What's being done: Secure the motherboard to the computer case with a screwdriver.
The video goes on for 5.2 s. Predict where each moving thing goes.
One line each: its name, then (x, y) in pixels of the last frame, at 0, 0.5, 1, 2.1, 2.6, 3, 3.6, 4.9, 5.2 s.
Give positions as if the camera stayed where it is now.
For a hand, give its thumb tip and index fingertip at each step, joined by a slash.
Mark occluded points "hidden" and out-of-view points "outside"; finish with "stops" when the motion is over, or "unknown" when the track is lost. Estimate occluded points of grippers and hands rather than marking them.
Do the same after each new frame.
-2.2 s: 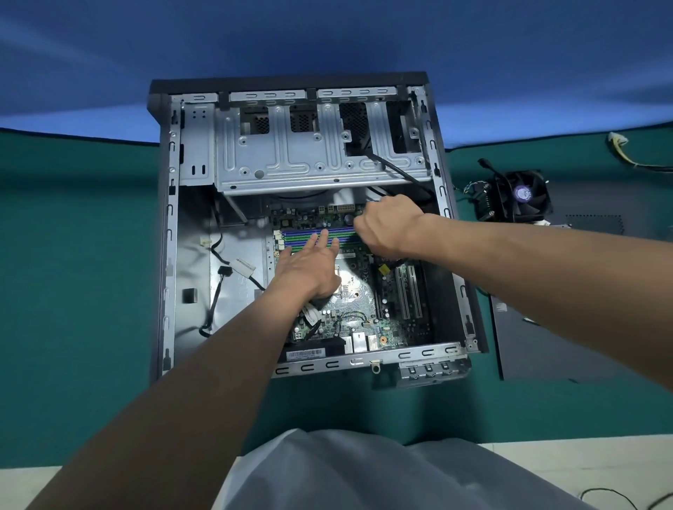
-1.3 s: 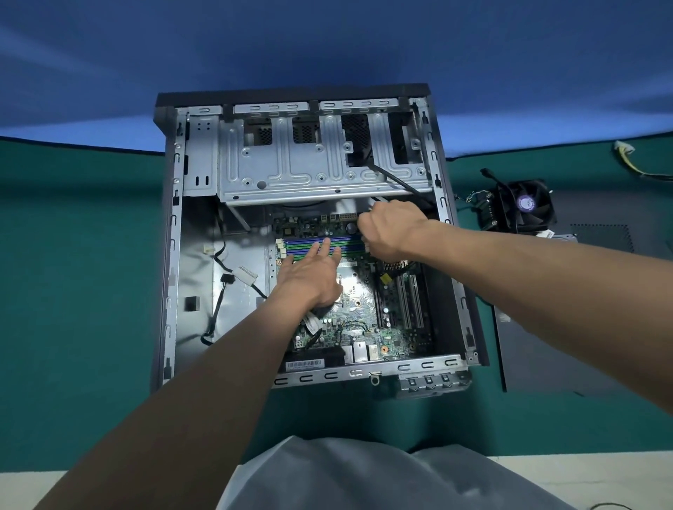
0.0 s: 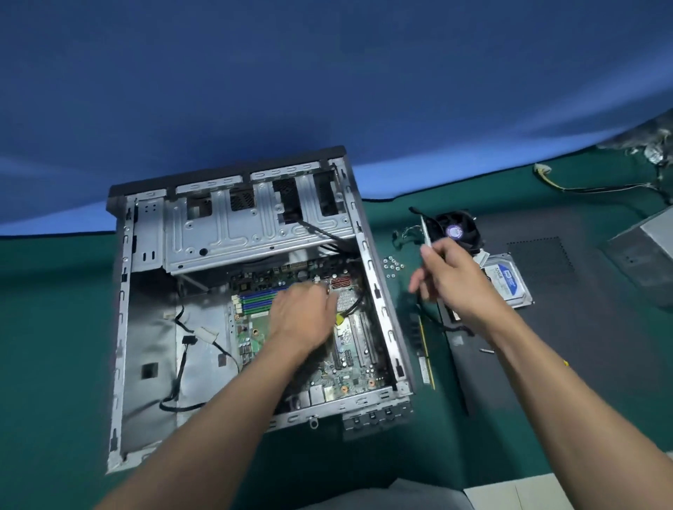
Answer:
slim silver screwdriver: (427, 237) (401, 268) (389, 267) (347, 265) (248, 302) (249, 350) (263, 348) (262, 348) (253, 342)
small silver screw: hidden hidden hidden (316, 250) (222, 309) hidden hidden hidden hidden
left hand: (336, 289)/(324, 294) (400, 259)/(383, 232) (395, 258)/(386, 236) (310, 257)/(307, 242) (213, 312)/(217, 304) (236, 398)/(235, 398) (234, 386)/(234, 384) (231, 392)/(244, 396) (239, 390)/(242, 390)
right hand: (422, 245)/(424, 262) (403, 276)/(405, 276) (411, 271)/(403, 272) (317, 255)/(327, 262) (226, 313)/(226, 318) (243, 370)/(253, 370) (252, 367)/(262, 371) (249, 366)/(268, 370) (263, 345)/(276, 357)

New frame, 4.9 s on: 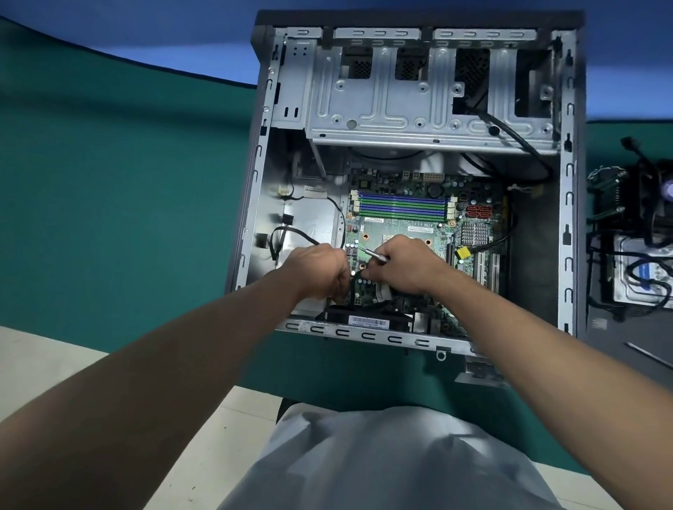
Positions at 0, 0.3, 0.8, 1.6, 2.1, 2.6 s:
left hand: (328, 287)/(342, 296) (335, 287)/(341, 289) (335, 284)/(334, 289) (339, 285)/(339, 280) (339, 290)/(336, 280) (326, 282)/(331, 282)
right hand: (358, 269)/(376, 280) (386, 253)/(400, 270) (378, 262)/(373, 271) (368, 274)/(359, 283) (361, 277)/(361, 288) (331, 286)/(343, 295)

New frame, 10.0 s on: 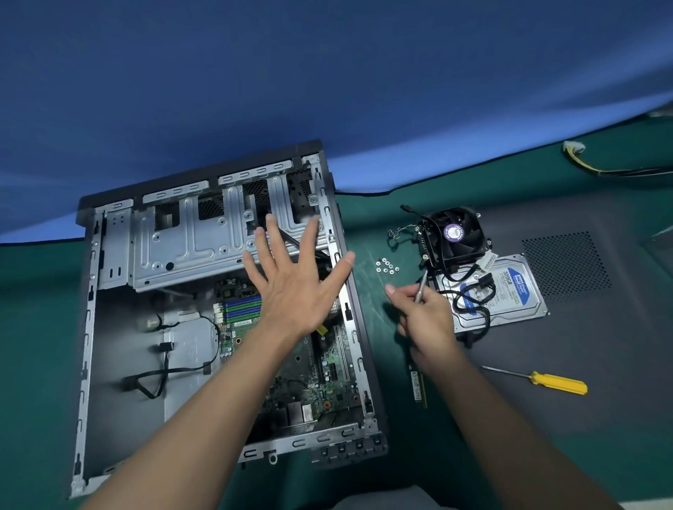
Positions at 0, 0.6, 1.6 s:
slim silver screwdriver: (422, 287) (401, 316) hidden
small silver screw: (389, 287) (368, 304) hidden
left hand: (352, 251)/(314, 213) (358, 311)/(367, 302) (338, 378)/(338, 378)
right hand: (383, 289)/(392, 297) (365, 304)/(363, 319) (367, 313)/(367, 344)

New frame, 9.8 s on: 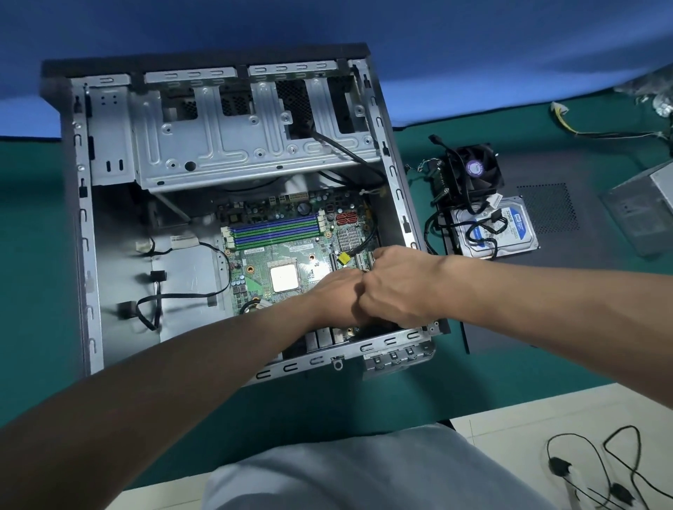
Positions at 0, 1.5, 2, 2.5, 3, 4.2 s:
left hand: (370, 302)/(362, 307) (378, 296)/(371, 300) (382, 303)/(373, 310) (337, 278)/(339, 256) (316, 289)/(300, 278) (288, 316)/(272, 310)
right hand: (372, 300)/(389, 295) (373, 299)/(394, 295) (372, 302)/(395, 298) (375, 310)/(378, 295) (369, 311)/(366, 300) (410, 204)/(418, 234)

